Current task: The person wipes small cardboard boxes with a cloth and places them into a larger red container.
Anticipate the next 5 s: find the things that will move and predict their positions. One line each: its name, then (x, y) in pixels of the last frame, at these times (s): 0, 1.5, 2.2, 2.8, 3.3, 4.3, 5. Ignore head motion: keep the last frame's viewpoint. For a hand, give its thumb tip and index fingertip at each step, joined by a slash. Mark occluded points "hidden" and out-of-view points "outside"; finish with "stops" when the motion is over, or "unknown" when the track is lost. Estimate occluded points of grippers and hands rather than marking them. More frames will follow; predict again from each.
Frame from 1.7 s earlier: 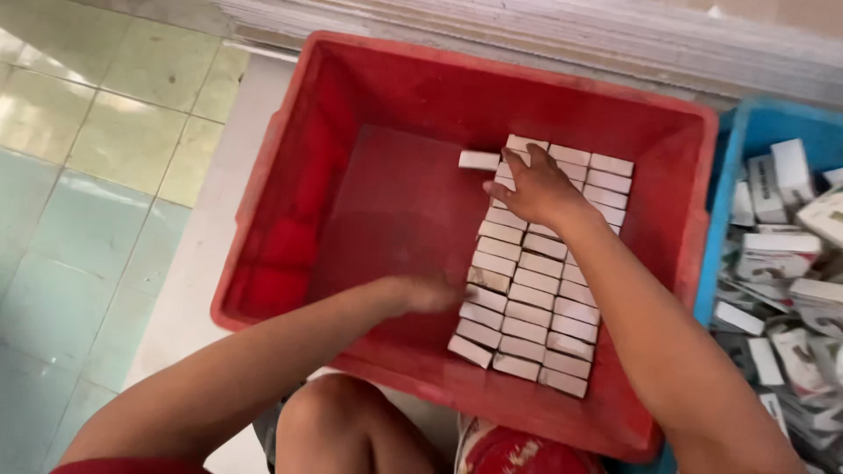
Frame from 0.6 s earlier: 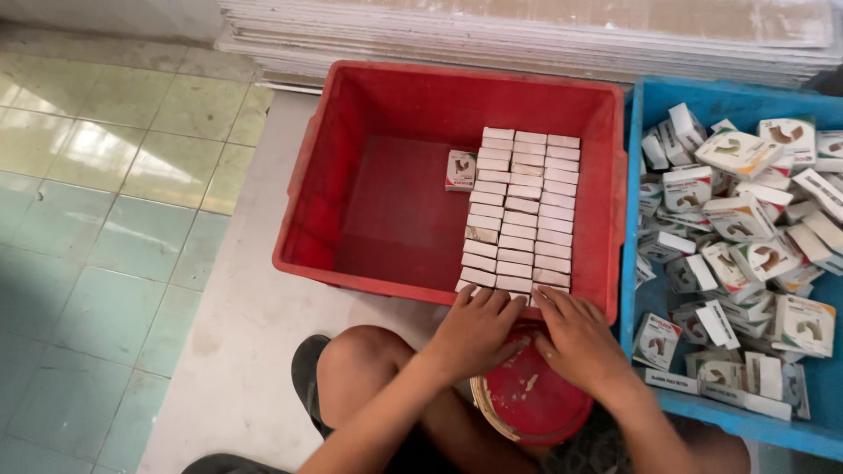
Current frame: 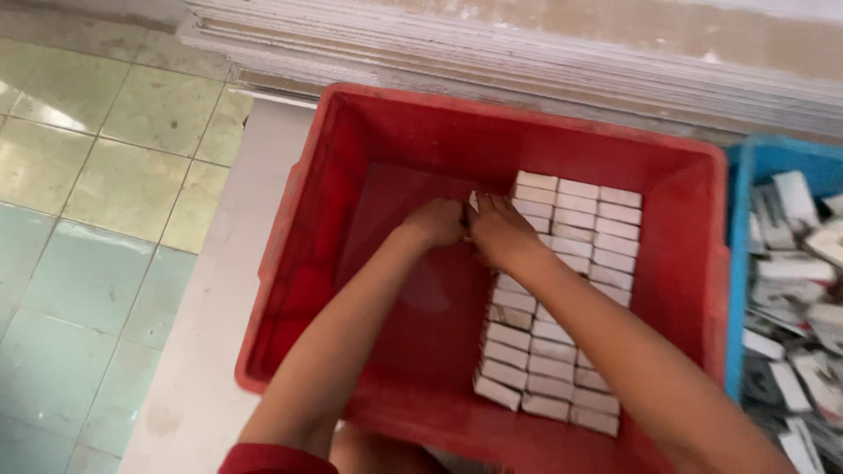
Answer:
small white cardboard box: (472, 207) (507, 181) (491, 171) (490, 181) stops
left hand: (469, 230)/(464, 224) (496, 189)/(503, 186) (497, 191)/(503, 177) (485, 212)/(476, 174) (476, 223)/(489, 176) outside outside
right hand: (474, 250)/(469, 207) (502, 237)/(513, 197) (493, 231)/(506, 196) (496, 234)/(515, 187) (504, 225)/(508, 176) outside outside

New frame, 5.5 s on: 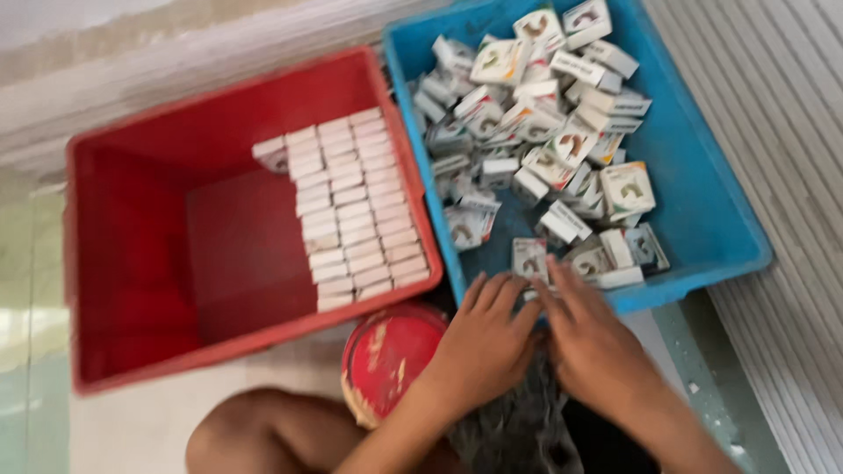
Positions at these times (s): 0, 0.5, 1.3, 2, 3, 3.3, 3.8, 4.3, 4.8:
small white cardboard box: hidden hidden (471, 327) (400, 375) (390, 359) (390, 382) (392, 377) (400, 364) (397, 357)
gray patterned cloth: (516, 424) (516, 424) (516, 424) (516, 424) (457, 396) (447, 371) (451, 366) (474, 411) (465, 399)
left hand: (537, 337)/(538, 298) (566, 235)/(549, 214) (481, 438)/(410, 350) (413, 415)/(376, 348) (401, 410)/(369, 349) (406, 411)/(367, 346) (407, 411)/(365, 340) (385, 410)/(368, 342) (399, 413)/(367, 339)
right hand: (550, 336)/(531, 278) (557, 232)/(561, 236) (501, 338)/(510, 320) (467, 422)/(477, 374) (438, 439)/(408, 394) (411, 392)/(393, 349) (410, 395)/(389, 346) (443, 455)/(408, 407) (430, 444)/(397, 392)

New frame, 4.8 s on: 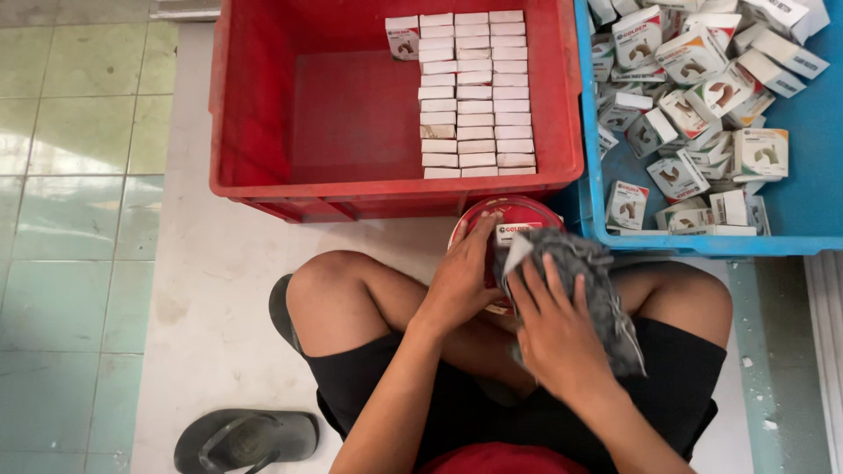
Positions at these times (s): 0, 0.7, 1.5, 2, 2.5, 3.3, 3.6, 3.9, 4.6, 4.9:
small white cardboard box: (516, 242) (519, 237) (516, 238) (512, 251) (525, 253) (526, 241) (517, 257) (529, 263) (515, 256) (507, 262)
gray patterned cloth: (570, 296) (565, 297) (559, 280) (557, 276) (599, 299) (595, 296) (582, 261) (590, 342) (577, 285) (567, 272)
left hand: (500, 295)/(495, 217) (497, 265)/(499, 218) (498, 277)/(500, 217) (515, 292)/(499, 222) (542, 294)/(507, 210) (533, 298)/(516, 215) (534, 300)/(511, 221) (535, 311)/(526, 229) (510, 303)/(508, 223) (509, 299)/(498, 218)
right hand: (525, 327)/(508, 273) (512, 335)/(491, 278) (537, 331)/(507, 274) (566, 321)/(538, 263) (599, 339)/(582, 284) (567, 327)/(540, 280) (545, 280)/(521, 235) (605, 363)/(564, 308) (541, 310)/(523, 266) (525, 297)/(507, 250)

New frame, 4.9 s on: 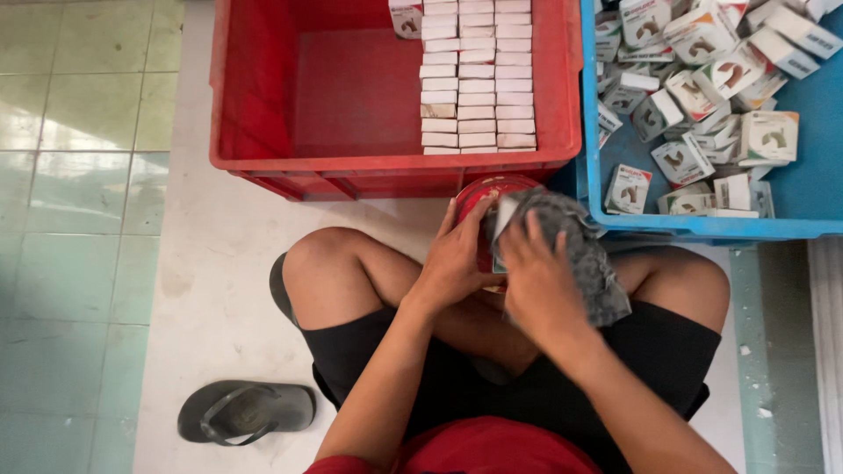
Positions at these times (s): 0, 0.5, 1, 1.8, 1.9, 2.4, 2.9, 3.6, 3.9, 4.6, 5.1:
small white cardboard box: (499, 244) (499, 248) (524, 239) (524, 231) (522, 234) (502, 245) (523, 247) (527, 250) (520, 237) (507, 226) (527, 229)
gray patterned cloth: (560, 254) (555, 246) (565, 303) (575, 270) (565, 266) (568, 280) (589, 276) (607, 287) (640, 319) (629, 319) (629, 319)
left hand: (501, 281)/(492, 198) (504, 282)/(490, 199) (521, 283)/(521, 237) (509, 247)/(505, 210) (509, 248)/(508, 216) (498, 255)/(504, 234) (513, 258)/(516, 238) (512, 261)/(514, 243) (502, 251)/(512, 259) (479, 237)/(473, 194) (508, 246)/(515, 226)
right hand: (517, 279)/(500, 232) (514, 253)/(494, 213) (587, 336)/(554, 281) (600, 290)/(588, 230) (583, 287)/(571, 227) (527, 298)/(511, 239) (563, 286)/(551, 241) (577, 303)/(565, 252) (584, 316)/(575, 269) (524, 244)/(549, 188) (540, 258)/(556, 214)

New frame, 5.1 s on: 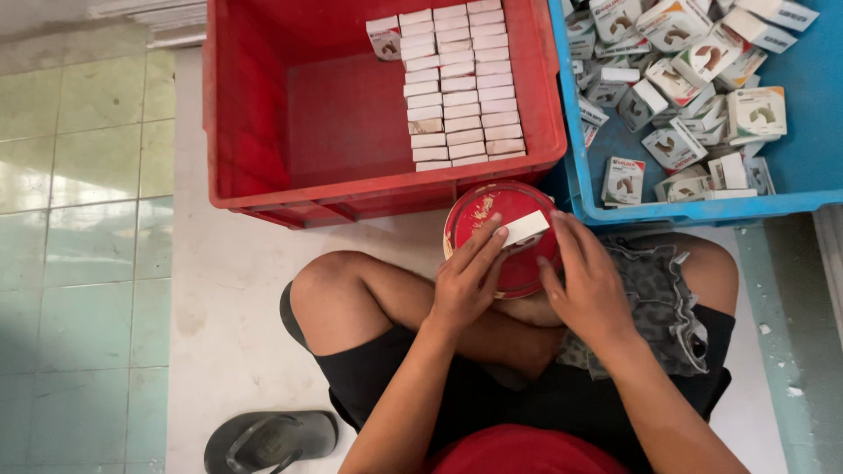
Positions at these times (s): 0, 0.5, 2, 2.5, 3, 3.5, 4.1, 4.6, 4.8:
small white cardboard box: (523, 232) (527, 236) (526, 249) (513, 238) (513, 240) (511, 238) (512, 236) stops
gray patterned cloth: (635, 309) (637, 309) (608, 286) (631, 318) stops
left hand: (506, 250)/(510, 231) (506, 254)/(515, 236) (506, 257)/(509, 240) (491, 259)/(500, 262) (476, 244)/(473, 207) (493, 243)/(485, 216) (491, 240)/(483, 208) (514, 273)/(495, 204) (511, 271)/(493, 204)
right hand: (540, 258)/(550, 214) (580, 307)/(581, 258) (573, 300)/(561, 247) (575, 265)/(567, 237) (529, 252)/(544, 197) (521, 251)/(528, 216) (522, 247)/(526, 211) (531, 245)/(543, 193) (531, 245)/(542, 193)

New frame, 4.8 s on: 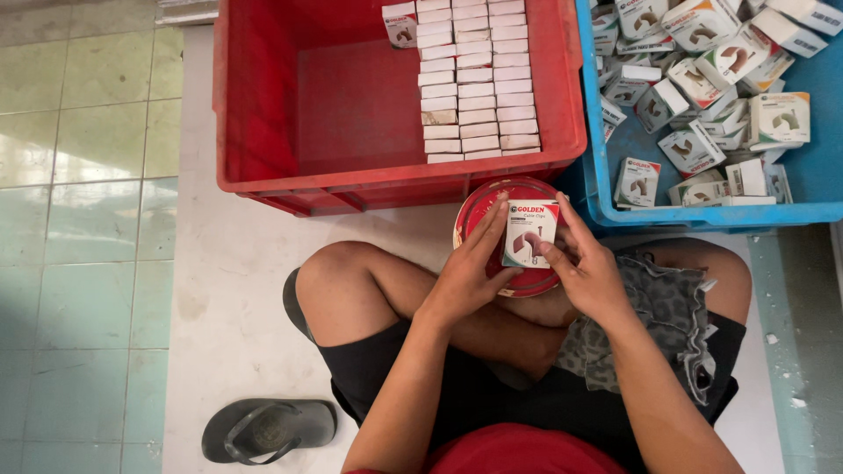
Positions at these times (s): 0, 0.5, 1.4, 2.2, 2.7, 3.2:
small white cardboard box: (531, 234) (537, 234) (536, 237) (535, 250) (500, 264) (412, 66)
left hand: (522, 272)/(509, 202) (526, 275)/(516, 210) (512, 262)/(509, 220) (519, 258)/(504, 215) (491, 245)/(489, 227) (395, 64)/(395, 35)
right hand: (544, 246)/(559, 193) (515, 221)/(549, 194) (517, 255)/(558, 201) (552, 245)/(551, 216) (520, 254)/(509, 227) (428, 76)/(420, 54)

